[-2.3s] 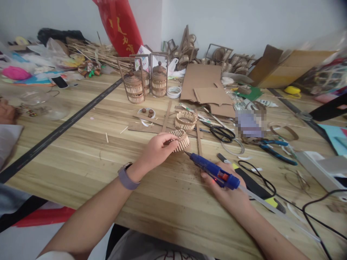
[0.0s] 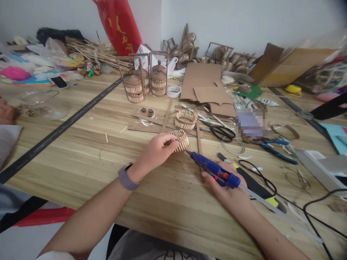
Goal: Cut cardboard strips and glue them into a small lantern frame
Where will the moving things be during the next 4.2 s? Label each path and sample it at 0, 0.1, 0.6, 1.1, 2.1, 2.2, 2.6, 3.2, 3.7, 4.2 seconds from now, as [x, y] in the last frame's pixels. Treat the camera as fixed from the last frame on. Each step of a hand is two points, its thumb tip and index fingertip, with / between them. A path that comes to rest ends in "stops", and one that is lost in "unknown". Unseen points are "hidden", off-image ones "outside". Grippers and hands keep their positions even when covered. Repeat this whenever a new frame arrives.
blue hot glue gun: [215, 170] [215, 170] [215, 170] [214, 169] [216, 169] [216, 169] [215, 169] [215, 170] [221, 165] [217, 168]
left hand: [178, 142]/[181, 144] [178, 141]/[181, 143] [176, 141]/[181, 143] [176, 140]/[180, 141] [178, 142]/[181, 143] [178, 142]/[181, 144] [179, 143]/[181, 143] [179, 143]/[182, 145] [178, 145]/[181, 147] [268, 221]/[265, 203]
right hand: [203, 171]/[210, 178] [203, 171]/[209, 177] [203, 171]/[208, 177] [202, 170]/[209, 178] [203, 170]/[209, 177] [203, 170]/[210, 177] [203, 170]/[207, 176] [203, 170]/[209, 178] [207, 166]/[212, 173] [206, 174]/[202, 179]

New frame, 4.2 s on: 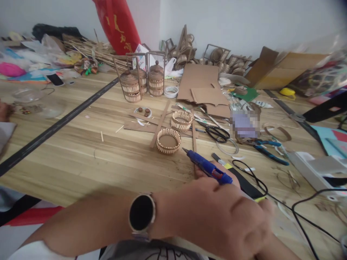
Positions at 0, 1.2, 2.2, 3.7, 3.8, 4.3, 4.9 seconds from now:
blue hot glue gun: [209, 168] [221, 170] [213, 172] [214, 171] stops
round cardboard basket with stick sides: [169, 141] [169, 141] [176, 146] stops
left hand: [252, 218]/[252, 201] [212, 175]/[208, 151] [179, 154]/[179, 152] stops
right hand: [198, 173]/[195, 179] [206, 170]/[205, 168] [199, 174]/[205, 181] [200, 172]/[207, 180] stops

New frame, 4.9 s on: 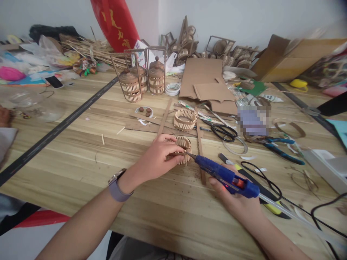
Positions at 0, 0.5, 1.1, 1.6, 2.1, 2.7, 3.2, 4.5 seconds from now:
blue hot glue gun: [226, 176] [228, 178] [220, 177] [219, 177] [218, 177] [221, 178] [221, 176] [219, 178]
left hand: [185, 157]/[186, 155] [185, 158]/[185, 157] [180, 152]/[182, 153] [181, 153]/[181, 154] [180, 153]/[182, 154] [180, 153]/[182, 155] [180, 152]/[182, 153] [177, 148]/[179, 150]
right hand: [209, 176]/[218, 186] [208, 178]/[216, 186] [204, 178]/[210, 184] [204, 178]/[213, 185] [203, 177]/[213, 185] [206, 177]/[214, 186] stops

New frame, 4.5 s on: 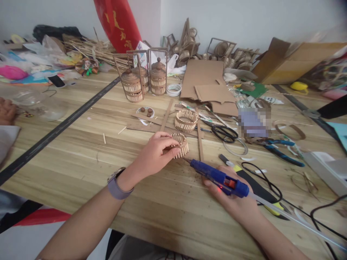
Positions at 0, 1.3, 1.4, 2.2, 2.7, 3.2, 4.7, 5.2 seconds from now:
blue hot glue gun: [219, 178] [219, 180] [219, 180] [221, 180] [218, 182] [230, 154] hidden [215, 153]
round cardboard basket with stick sides: [178, 146] [177, 145] [177, 145] [178, 145] [177, 145] [177, 147] [174, 157] [178, 157]
long cardboard strip: [165, 118] [165, 118] [165, 118] [165, 118] [165, 118] [165, 118] [317, 57] [265, 123]
left hand: [178, 148]/[180, 150] [177, 147]/[179, 146] [177, 147]/[179, 145] [178, 148]/[180, 148] [177, 147]/[179, 146] [181, 156]/[181, 158] [198, 171]/[195, 173] [181, 179]/[178, 172]
right hand: [204, 178]/[216, 186] [205, 179]/[218, 188] [205, 179]/[218, 188] [205, 178]/[219, 189] [203, 181]/[216, 190] [219, 156]/[216, 162] [202, 152]/[198, 152] [198, 172]/[190, 173]

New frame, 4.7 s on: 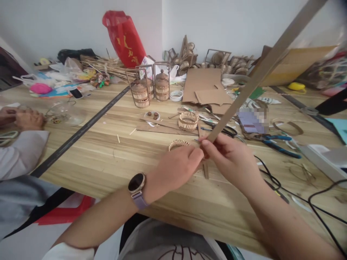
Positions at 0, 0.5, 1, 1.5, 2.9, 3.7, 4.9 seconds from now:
blue hot glue gun: hidden [213, 144] [213, 144] [213, 144] [215, 144] [221, 142] [215, 163]
long cardboard strip: [263, 69] [249, 115] [242, 116] [246, 112] [191, 79] [119, 97] [116, 170]
left hand: [200, 158]/[197, 161] [186, 171]/[183, 165] [187, 169]/[184, 165] [192, 169]/[187, 165] [183, 163]/[181, 162] [178, 169]/[171, 166] [177, 158]/[177, 162]
right hand: [201, 140]/[199, 143] [199, 160]/[193, 162] [196, 157]/[189, 159] [195, 156]/[191, 161] [210, 147]/[208, 148] [219, 151]/[231, 153] [205, 171]/[209, 176]

